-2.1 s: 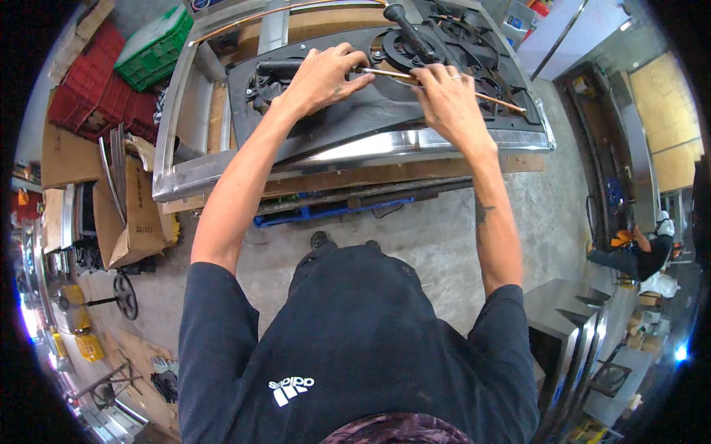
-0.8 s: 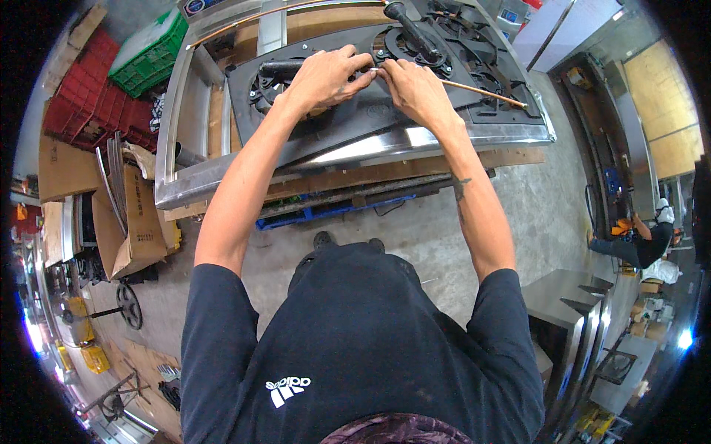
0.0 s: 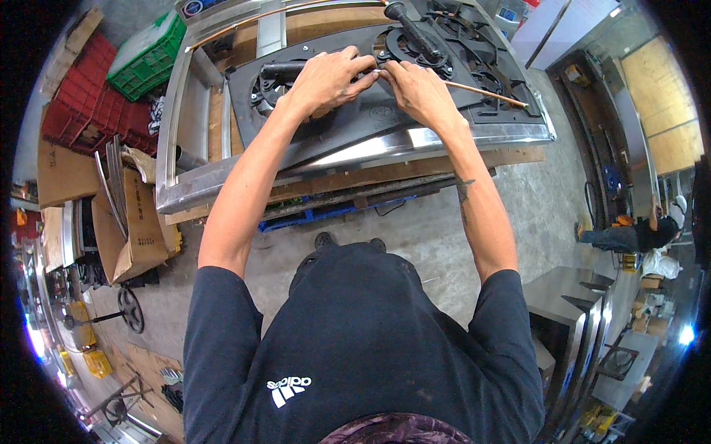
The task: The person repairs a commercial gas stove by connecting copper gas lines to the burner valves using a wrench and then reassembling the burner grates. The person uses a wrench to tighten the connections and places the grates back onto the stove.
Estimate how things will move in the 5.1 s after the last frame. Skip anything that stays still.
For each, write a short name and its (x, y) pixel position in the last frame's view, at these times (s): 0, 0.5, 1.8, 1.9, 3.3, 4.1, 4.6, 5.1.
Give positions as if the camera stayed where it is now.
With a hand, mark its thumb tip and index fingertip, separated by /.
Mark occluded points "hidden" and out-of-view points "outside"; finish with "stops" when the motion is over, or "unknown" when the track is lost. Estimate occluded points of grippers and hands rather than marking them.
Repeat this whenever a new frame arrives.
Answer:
copper gas pipe with brass end nut: (451, 83) (453, 84) (453, 93) (453, 93) (462, 99) (461, 106) (463, 106) (467, 112)

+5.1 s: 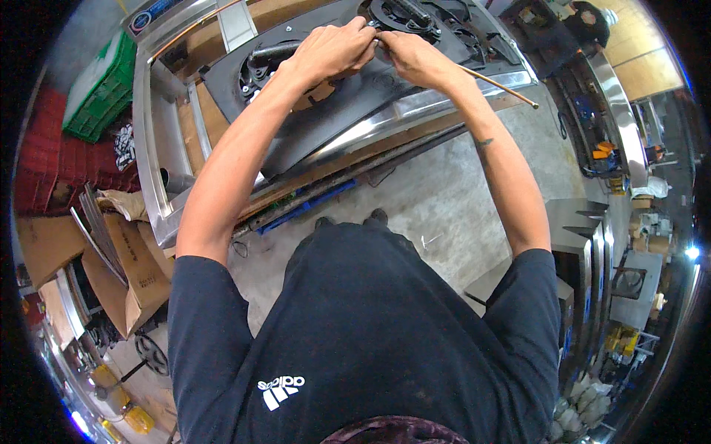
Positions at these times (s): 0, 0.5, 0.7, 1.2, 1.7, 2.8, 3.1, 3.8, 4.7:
copper gas pipe with brass end nut: (465, 70) (473, 74) (463, 69) (483, 85) (464, 80) (485, 97) (481, 97) (476, 94) (479, 103)
left hand: (361, 50)/(359, 41) (367, 46)/(365, 38) (370, 48)/(364, 39) (373, 47)/(371, 35) (371, 48)/(373, 38) (374, 46)/(376, 40) (376, 47)/(375, 43) (388, 50)/(381, 48) (380, 51)/(395, 47)
right hand: (392, 47)/(383, 35) (389, 49)/(386, 43) (392, 53)/(390, 45) (389, 50)/(390, 44) (390, 49)/(391, 46) (391, 52)/(397, 50) (387, 52)/(394, 51) (402, 58)/(404, 54) (407, 59)/(411, 55)

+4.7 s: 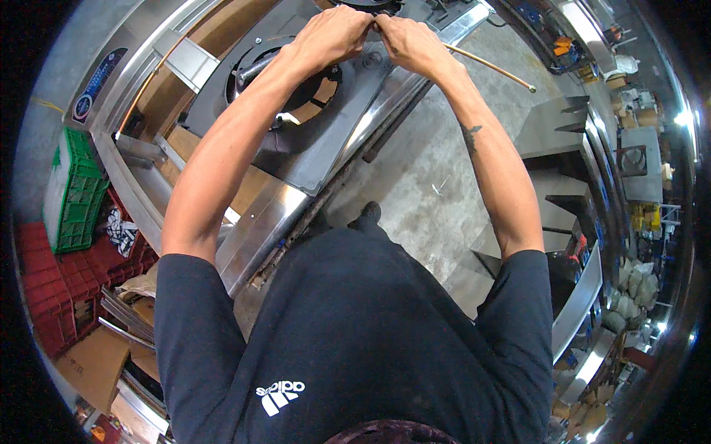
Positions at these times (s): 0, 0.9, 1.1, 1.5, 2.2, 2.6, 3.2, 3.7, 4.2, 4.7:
copper gas pipe with brass end nut: (458, 50) (458, 55) (476, 75) (479, 78) (462, 68) (458, 70) (452, 72) (448, 67) stops
left hand: (354, 33)/(365, 24) (362, 28)/(362, 26) (364, 29)/(369, 22) (370, 28)/(371, 19) (373, 29)/(368, 26) (375, 33)/(368, 30) (359, 17)/(360, 11) outside outside outside
right hand: (382, 32)/(382, 27) (383, 33)/(383, 26) (378, 28)/(378, 19) (382, 30)/(389, 31) (387, 35)/(391, 32) (454, 9)/(460, 5) (477, 7)/(477, 2) (466, 12)/(471, 9) (518, 10)/(511, 6) outside

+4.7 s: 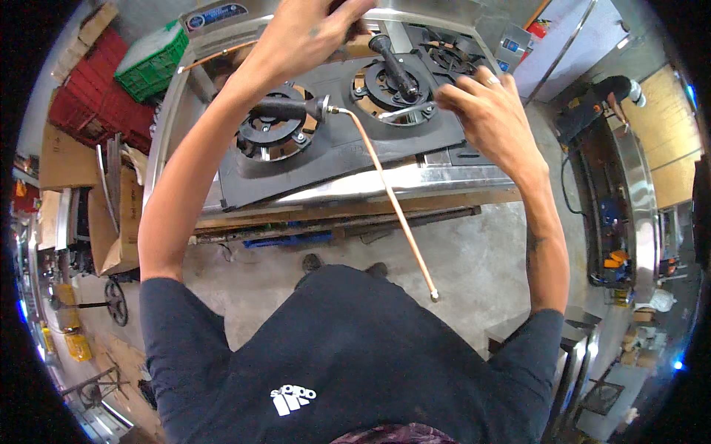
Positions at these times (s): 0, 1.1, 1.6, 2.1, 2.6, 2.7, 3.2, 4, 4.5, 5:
long shiny steel wrench: (411, 110) (373, 56) (377, 64) (376, 71) (362, 71) (359, 72) (372, 69) (367, 73) (377, 85) (382, 103)
darker steel combination wrench: hidden (367, 100) (384, 99) (422, 76) (428, 59) (430, 53) (408, 20) (401, 43) (382, 48) (491, 29)
left hand: (376, 1)/(361, 13) (378, 93)/(378, 98) (378, 97)/(381, 96) (373, 95)/(374, 85) (371, 93)/(360, 70) (368, 95)/(357, 71) (361, 101)/(368, 78) (354, 104)/(369, 67) (357, 105)/(385, 72) (396, 158)/(413, 170)
right hand: (463, 110)/(448, 99) (386, 48)/(370, 22) (388, 117)/(385, 92) (420, 87)/(413, 76) (424, 57)/(411, 52) (425, 47)/(409, 44) outside (422, 35)/(417, 34) (369, 55)/(379, 44) (397, 86)/(419, 78)

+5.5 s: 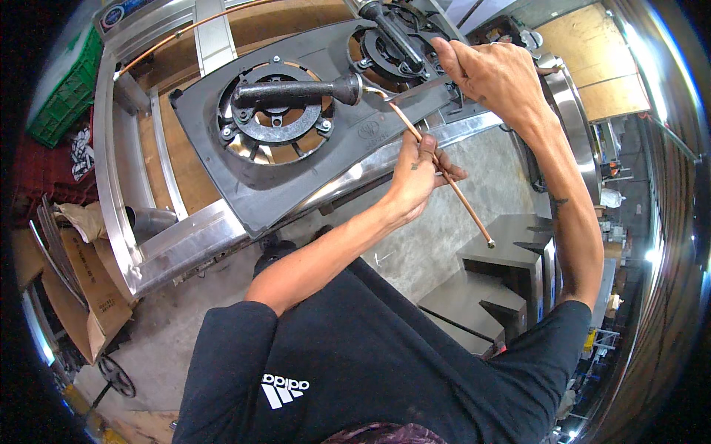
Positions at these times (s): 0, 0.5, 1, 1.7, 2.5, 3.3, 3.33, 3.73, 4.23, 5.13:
copper gas pipe with brass end nut: (440, 166) (437, 174) (434, 166) (431, 172) (427, 168) (428, 180) (428, 176) (424, 179) (430, 170) (427, 155)
darker steel combination wrench: (530, 40) (530, 40) (526, 36) (516, 30) (510, 27) (513, 32) (514, 29) (515, 29) (513, 24) (507, 16)
left hand: (432, 132)/(436, 143) (430, 135)/(433, 145) (392, 101)/(414, 111) (395, 103)/(414, 115) (381, 99)/(411, 106) (379, 94)/(409, 106) (379, 93)/(409, 105) (385, 97)/(414, 102) (397, 105)/(411, 112) (407, 119)/(420, 128)
right hand: (437, 48)/(465, 63) (437, 45)/(466, 64) (438, 50)/(467, 70) (450, 49)/(472, 56) (439, 50)/(466, 58) (434, 44)/(474, 74) (434, 42)/(474, 73) (440, 50)/(473, 69) (431, 53)/(461, 63) (423, 67)/(456, 63)

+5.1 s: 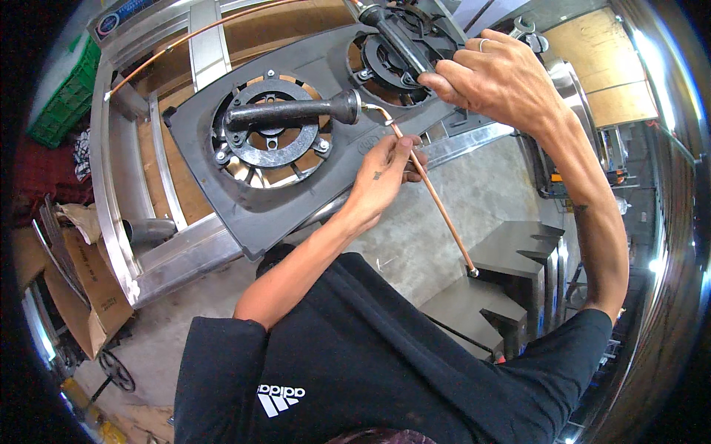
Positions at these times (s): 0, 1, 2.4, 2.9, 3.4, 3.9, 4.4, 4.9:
copper gas pipe with brass end nut: (427, 181) (429, 186) (421, 191) (431, 195) (430, 198) (425, 204) (418, 206) (415, 206)
darker steel combination wrench: (520, 30) (537, 46) (531, 43) (536, 49) (536, 48) (534, 51) hidden hidden
left hand: (408, 138)/(421, 146) (398, 128)/(420, 129) (382, 111)/(414, 123) (383, 112)/(400, 130) (380, 110)/(398, 124) (382, 112)/(388, 119) (387, 115)/(385, 117) (385, 114)/(393, 116)
right hand: (425, 87)/(461, 81) (438, 69)/(478, 89) (451, 68)/(489, 100) (450, 69)/(489, 96) (459, 74)/(494, 103) (458, 70)/(494, 103) (452, 72)/(487, 104) (454, 77)/(484, 103)

